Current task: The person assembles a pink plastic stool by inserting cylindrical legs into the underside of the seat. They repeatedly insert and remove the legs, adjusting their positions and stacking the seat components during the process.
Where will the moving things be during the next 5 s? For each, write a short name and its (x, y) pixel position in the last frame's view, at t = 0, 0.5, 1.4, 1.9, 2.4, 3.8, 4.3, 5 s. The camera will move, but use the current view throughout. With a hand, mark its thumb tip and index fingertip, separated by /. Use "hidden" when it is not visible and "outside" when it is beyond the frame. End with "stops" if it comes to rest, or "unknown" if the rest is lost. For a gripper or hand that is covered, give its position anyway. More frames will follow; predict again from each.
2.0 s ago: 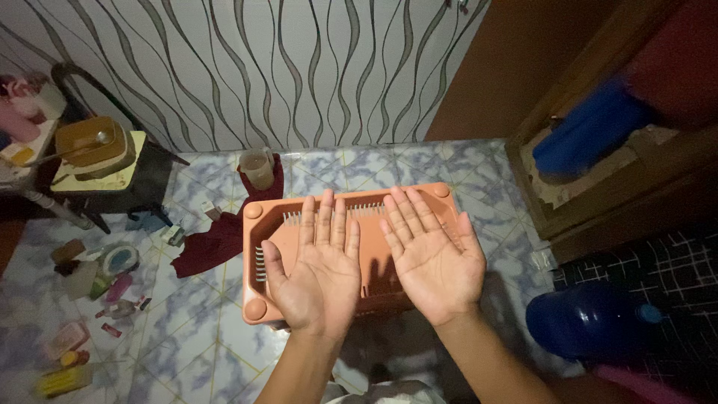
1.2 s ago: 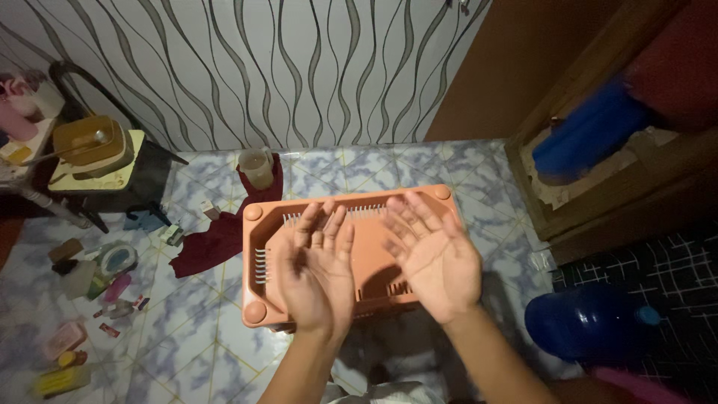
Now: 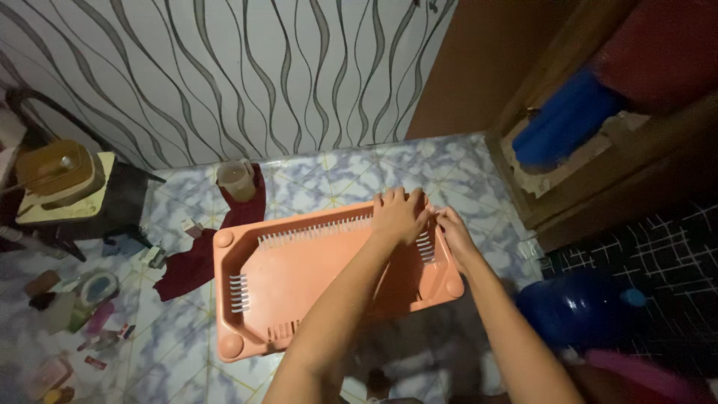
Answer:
left hand: (430, 210)/(418, 191) (439, 212)/(418, 197) (435, 210)/(426, 199) (473, 285)/(459, 270) (471, 298)/(458, 273) (209, 249)/(222, 233) (240, 251)/(234, 231) (243, 252)/(237, 235)
right hand: (438, 218)/(433, 217) (427, 213)/(420, 211) (427, 211)/(417, 212) (452, 314)/(449, 290) (433, 301)/(448, 275) (238, 242)/(227, 225) (218, 253)/(225, 228) (224, 256)/(231, 230)

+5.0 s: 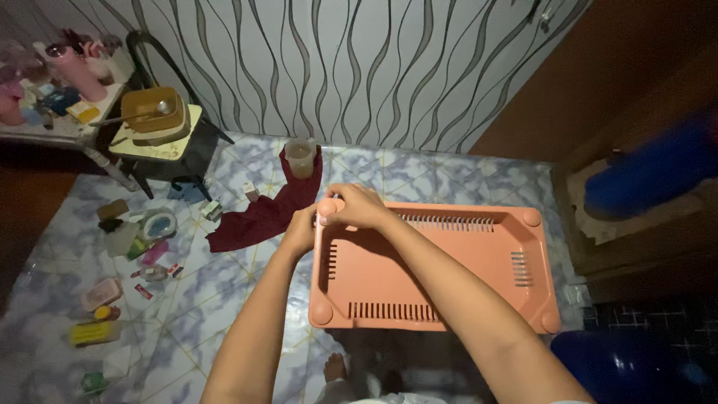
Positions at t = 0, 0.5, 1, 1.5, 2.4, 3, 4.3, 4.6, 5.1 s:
pink plastic slotted tray: (431, 267) (431, 265) (427, 261) (425, 251) (422, 230) (427, 250) (246, 217) (193, 252) (180, 276)
pink plastic tube leg: hidden hidden hidden hidden (314, 294) hidden (326, 308) stops
left hand: (336, 226)/(331, 209) (317, 254)/(319, 243) (329, 292)/(326, 275) (319, 277)/(322, 267) (285, 242)/(309, 241) (324, 227)/(331, 237) (168, 342)/(161, 309) (141, 383)/(129, 348) (171, 372)/(154, 355)
right hand: (326, 225)/(331, 202) (321, 254)/(318, 230) (313, 321)/(310, 289) (316, 305)/(306, 289) (314, 277)/(303, 258) (314, 317)/(297, 291) (348, 181)/(361, 126) (264, 219)/(276, 165) (209, 321)/(200, 288)

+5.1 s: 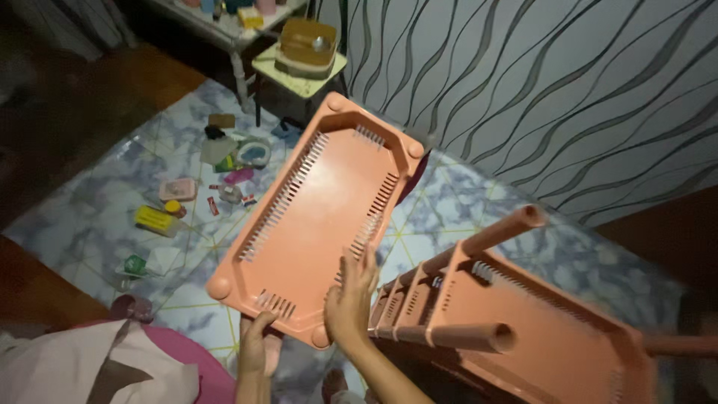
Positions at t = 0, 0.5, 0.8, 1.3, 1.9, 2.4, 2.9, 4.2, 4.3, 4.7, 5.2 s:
pink plastic slotted tray: (320, 219) (335, 248) (330, 270) (326, 281) (320, 278) stops
left hand: (273, 316)/(259, 287) (295, 300)/(292, 290) (302, 322)/(294, 319) (300, 315)/(288, 310) (325, 264)/(317, 247) (436, 284)/(443, 245) (469, 329)/(490, 303) (479, 353)/(489, 342) (477, 351)/(485, 342) (474, 349)/(483, 341) (472, 364)/(475, 338)
right hand: (341, 286)/(349, 246) (354, 280)/(356, 261) (347, 293)/(350, 278) (340, 313)/(341, 295) (339, 270)/(339, 254) (442, 295)/(448, 257) (501, 357)/(514, 317) (502, 359)/(514, 346) (503, 360)/(514, 347) (507, 361)/(518, 345) (509, 372)/(518, 354)

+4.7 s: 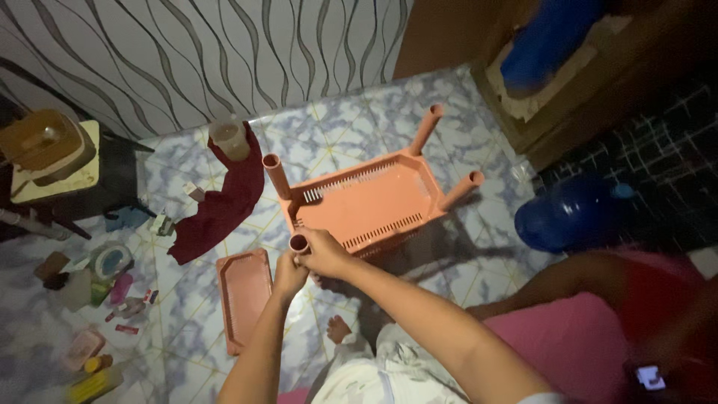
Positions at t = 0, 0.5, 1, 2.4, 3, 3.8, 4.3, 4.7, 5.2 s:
pink plastic tube leg: (301, 248) (306, 253) (305, 254) (261, 186) (261, 182) (315, 137) (324, 142) (369, 143) (399, 146)
pink plastic tube leg: (277, 177) (277, 177) (277, 177) (279, 181) (281, 180) (297, 153) (318, 159) (375, 142) hidden
left hand: (309, 259)/(310, 250) (317, 268)/(309, 252) (321, 267)/(306, 247) (288, 213)/(282, 207) (296, 208)/(282, 206) (296, 202)/(280, 179) (340, 171)/(333, 132) (371, 170)/(364, 138) (409, 173)/(398, 150)
right hand: (296, 259)/(296, 245) (301, 264)/(299, 250) (298, 263)/(295, 252) (263, 208)/(256, 194) (263, 198)/(262, 183) (297, 129)/(295, 111) (308, 157)/(308, 133) (433, 121)/(442, 93) (422, 132)/(430, 125)

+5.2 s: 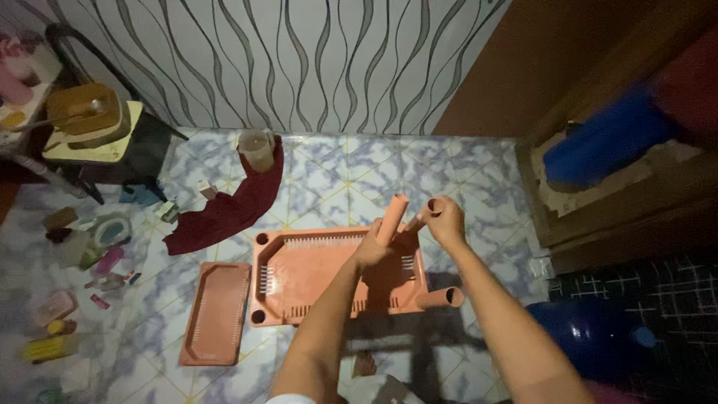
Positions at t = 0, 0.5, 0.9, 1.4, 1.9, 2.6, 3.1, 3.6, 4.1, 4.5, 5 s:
pink plastic tube leg: (389, 222) (393, 225) (394, 224) (391, 232) (391, 230) (392, 229) (391, 229) (390, 227) (386, 222) (378, 230) (361, 231)
pink plastic tube leg: (422, 218) (423, 215) (422, 216) (423, 216) (424, 216) (423, 215) (422, 216) (420, 217) (437, 204) (416, 215) (391, 246)
left hand: (395, 251)/(391, 223) (386, 247)/(386, 224) (390, 241)/(384, 225) (408, 249)/(402, 242) (388, 249)/(379, 232) (387, 250)/(380, 231) (385, 249)/(379, 233) (387, 248)/(378, 229) (384, 241)/(374, 216) (388, 262)/(395, 231) (377, 260)/(360, 244)
right hand: (420, 214)/(430, 209) (420, 214)/(425, 208) (421, 214)/(425, 207) (420, 213)/(427, 205) (422, 215)/(430, 205) (423, 213)/(428, 203) (412, 212)/(417, 212) (411, 216)/(414, 214) (431, 190)/(437, 189) (410, 201)/(409, 194) (431, 281)/(425, 266)

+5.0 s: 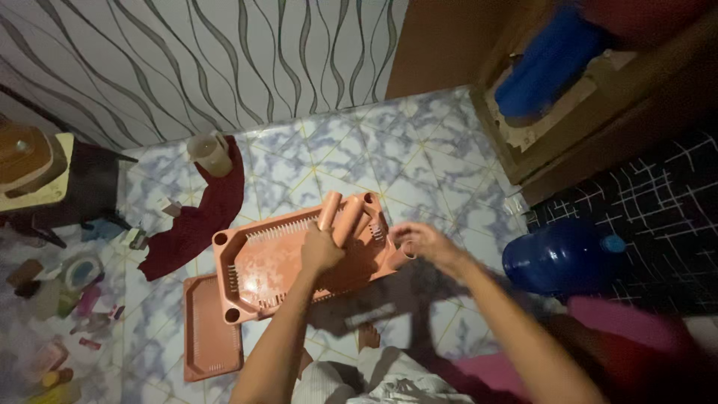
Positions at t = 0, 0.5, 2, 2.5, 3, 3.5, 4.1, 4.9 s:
pink plastic tube leg: (326, 217) (352, 243) outside (184, 380) (210, 328) (206, 321) (211, 323) (211, 323)
pink plastic tube leg: (347, 222) (369, 245) (207, 402) (197, 367) (228, 319) (230, 315) stops
pink plastic tube leg: (361, 223) (379, 256) (218, 400) (188, 356) (229, 315) (230, 311) (239, 315) (239, 315)
pink plastic tube leg: (402, 254) (408, 257) (175, 388) (173, 359) hidden hidden hidden (213, 335)
left hand: (349, 242)/(330, 230) (368, 270)/(351, 255) outside/(179, 391) (178, 375)/(175, 362) (220, 326)/(201, 314) (212, 313)/(201, 303) (180, 327)/(175, 314) (255, 268)/(239, 250)
right hand: (401, 249)/(393, 236) (399, 263)/(405, 261) (145, 366)/(169, 354) (165, 368)/(181, 347) (232, 319)/(238, 323) (239, 308)/(237, 310) (207, 309)/(200, 303) (276, 254)/(254, 239)

